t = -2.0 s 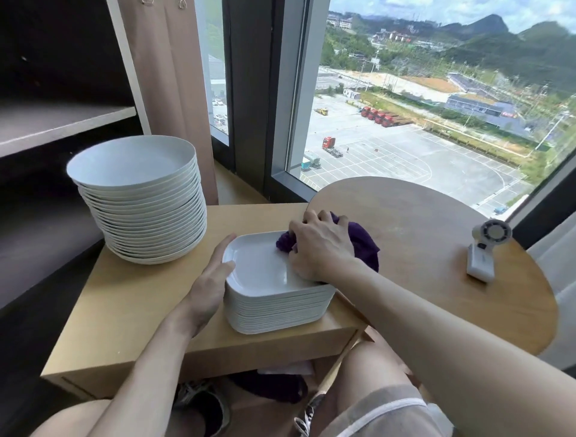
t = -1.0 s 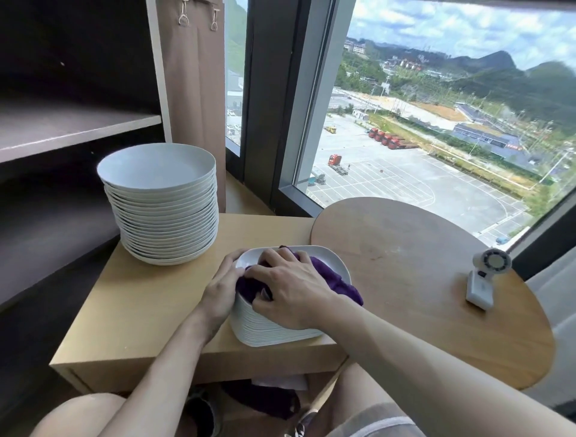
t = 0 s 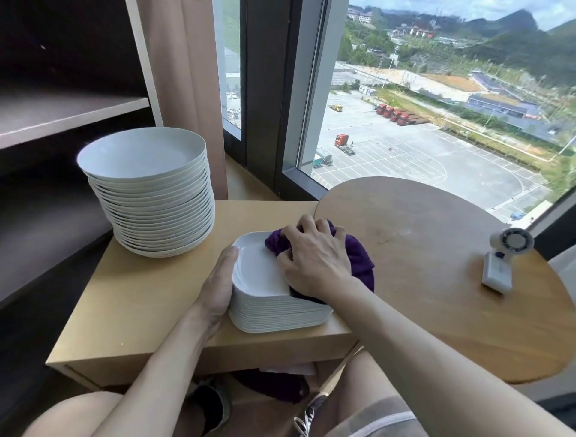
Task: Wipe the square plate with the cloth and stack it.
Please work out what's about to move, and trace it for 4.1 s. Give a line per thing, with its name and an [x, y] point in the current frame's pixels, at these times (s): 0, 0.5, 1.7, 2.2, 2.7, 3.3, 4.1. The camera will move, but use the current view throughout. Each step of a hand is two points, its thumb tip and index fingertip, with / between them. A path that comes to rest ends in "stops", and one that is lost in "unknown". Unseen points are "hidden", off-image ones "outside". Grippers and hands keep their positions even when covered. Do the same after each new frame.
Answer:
purple cloth: [340, 256] [278, 283] [311, 277] [311, 275] [307, 272] [308, 270] [302, 274]
white rounded rectangular plate: [286, 262] [286, 262] [301, 261] [305, 260] [303, 254] [293, 252] [149, 309]
left hand: [237, 248]/[256, 249] [229, 246]/[248, 243] [297, 300]/[268, 237] [298, 299]/[257, 222] [288, 297]/[256, 235] [273, 300]/[261, 203] [146, 362]/[106, 302]
right hand: [283, 248]/[287, 241] [239, 272]/[248, 254] [314, 295]/[311, 262] [306, 291]/[308, 257] [307, 288]/[308, 254] [306, 288]/[311, 255] [301, 289]/[303, 254]

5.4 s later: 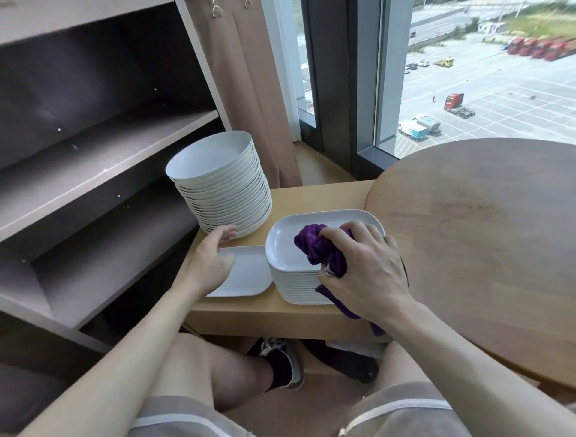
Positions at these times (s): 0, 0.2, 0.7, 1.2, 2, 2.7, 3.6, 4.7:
purple cloth: [324, 253] [324, 254] [367, 243] [349, 250] [323, 257] [321, 264] [334, 240] [347, 249]
left hand: [228, 258]/[237, 226] [278, 246]/[278, 224] [280, 246]/[272, 222] [283, 245]/[271, 223] [270, 240]/[276, 223] [274, 245]/[278, 225] [274, 238]/[278, 221] [282, 245]/[277, 219]
right hand: [325, 268]/[324, 237] [326, 269]/[324, 239] [357, 238]/[370, 216] [335, 237]/[341, 216] [280, 237]/[277, 231] [301, 253]/[293, 255] [282, 238]/[290, 226] [338, 241]/[329, 242]

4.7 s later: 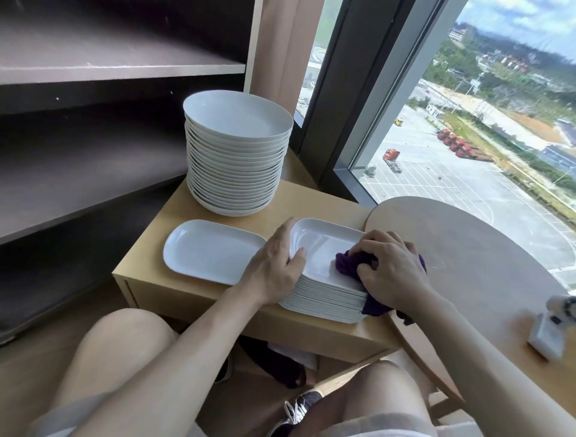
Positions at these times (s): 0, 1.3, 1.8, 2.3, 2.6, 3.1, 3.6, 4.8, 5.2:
purple cloth: [367, 272] [339, 271] [363, 267] [347, 266] [333, 267] [341, 276] [363, 274] [356, 268] [355, 264]
left hand: [303, 247]/[298, 216] [308, 239]/[306, 220] [298, 246]/[303, 223] [301, 229]/[305, 215] [299, 229]/[298, 208] [296, 237]/[304, 218] [301, 234]/[298, 215] [334, 292]/[310, 208] [334, 287]/[319, 212]
right hand: [362, 262]/[347, 258] [330, 261]/[319, 243] [353, 257]/[357, 236] [305, 232]/[312, 219] [300, 241]/[301, 229] [320, 251]/[328, 242] [354, 249]/[364, 243] [349, 248]/[359, 241] [349, 245]/[358, 238]

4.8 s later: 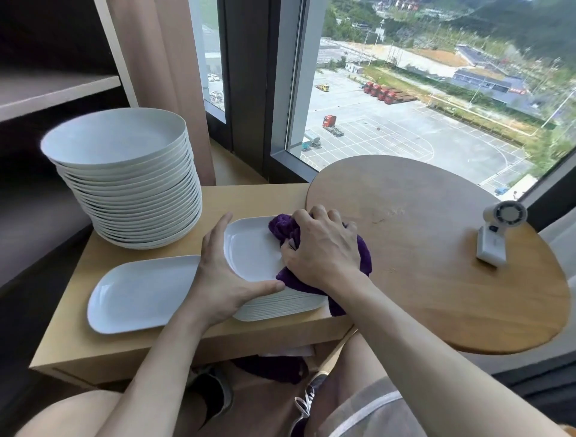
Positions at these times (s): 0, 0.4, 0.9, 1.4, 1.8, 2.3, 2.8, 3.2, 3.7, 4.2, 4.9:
purple cloth: [301, 254] [299, 250] [300, 248] [300, 260] [300, 262] [297, 261] [296, 261] [321, 251] [287, 256] [275, 271] [305, 248]
white rounded rectangular plate: [279, 249] [276, 244] [270, 235] [239, 234] [172, 237] [151, 279] [158, 286] [151, 289] stops
left hand: [282, 289]/[233, 211] [279, 285]/[243, 213] [274, 274]/[236, 210] [200, 247]/[195, 201] [100, 256]/[104, 216] [79, 282]/[82, 258] [124, 271]/[91, 260] [236, 265]/[225, 225] [225, 247]/[219, 223] [222, 257]/[234, 231] [226, 256]/[225, 231]
right hand: [287, 237]/[297, 225] [286, 234]/[295, 223] [287, 228]/[297, 220] [282, 230]/[291, 222] [280, 238]/[291, 226] [281, 240]/[293, 229] [279, 239]/[290, 226] [306, 223]/[311, 213] [232, 250]/[231, 229] [254, 273]/[242, 253] [274, 232]/[283, 224]

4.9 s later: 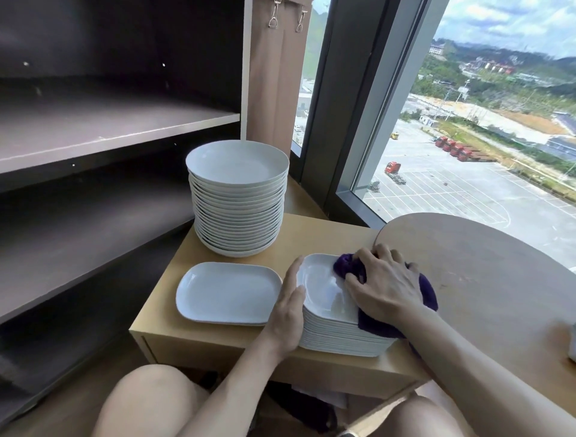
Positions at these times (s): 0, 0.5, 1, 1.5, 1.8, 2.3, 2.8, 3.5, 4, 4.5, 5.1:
purple cloth: [373, 293] [368, 299] [354, 310] [392, 304] [380, 298] [374, 304] [356, 316] [385, 309] [372, 301] [379, 316] [396, 307]
left hand: [303, 281]/[303, 258] [306, 273]/[305, 251] [306, 279]/[319, 266] [303, 281]/[312, 259] [303, 275]/[311, 257] [306, 267]/[309, 246] [314, 284]/[322, 270] [314, 276]/[320, 255] [301, 259]/[316, 253] [305, 269]/[316, 253] [310, 265]/[315, 259]
right hand: [348, 270]/[355, 264] [307, 275]/[305, 261] [314, 305]/[305, 288] [370, 290]/[364, 278] [346, 274]/[351, 266] [307, 275]/[312, 268] [340, 314]/[329, 301] [362, 281]/[365, 276] [307, 285]/[312, 274] [359, 303]/[361, 293] [366, 283]/[377, 272]

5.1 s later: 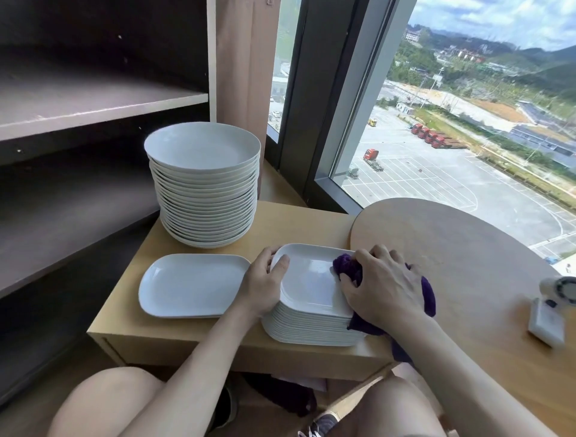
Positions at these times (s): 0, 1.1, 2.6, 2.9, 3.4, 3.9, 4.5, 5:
purple cloth: [371, 293] [361, 285] [350, 283] [354, 284] [365, 284] [359, 287] [346, 282] [345, 295]
white rounded rectangular plate: [325, 280] [324, 276] [198, 274] [197, 281] stops
left hand: [285, 254]/[289, 247] [283, 235]/[276, 260] [141, 260]/[153, 243] [156, 263]/[151, 257] [171, 259]/[143, 247] [305, 272]/[286, 235] [271, 270]/[279, 245] [272, 262]/[284, 246]
right hand: [341, 270]/[352, 259] [334, 264]/[347, 259] [333, 271]/[338, 261] [336, 264]/[342, 257] [351, 253]/[357, 251] [346, 267]/[348, 249] [288, 264]/[286, 255] [291, 294]/[276, 287]

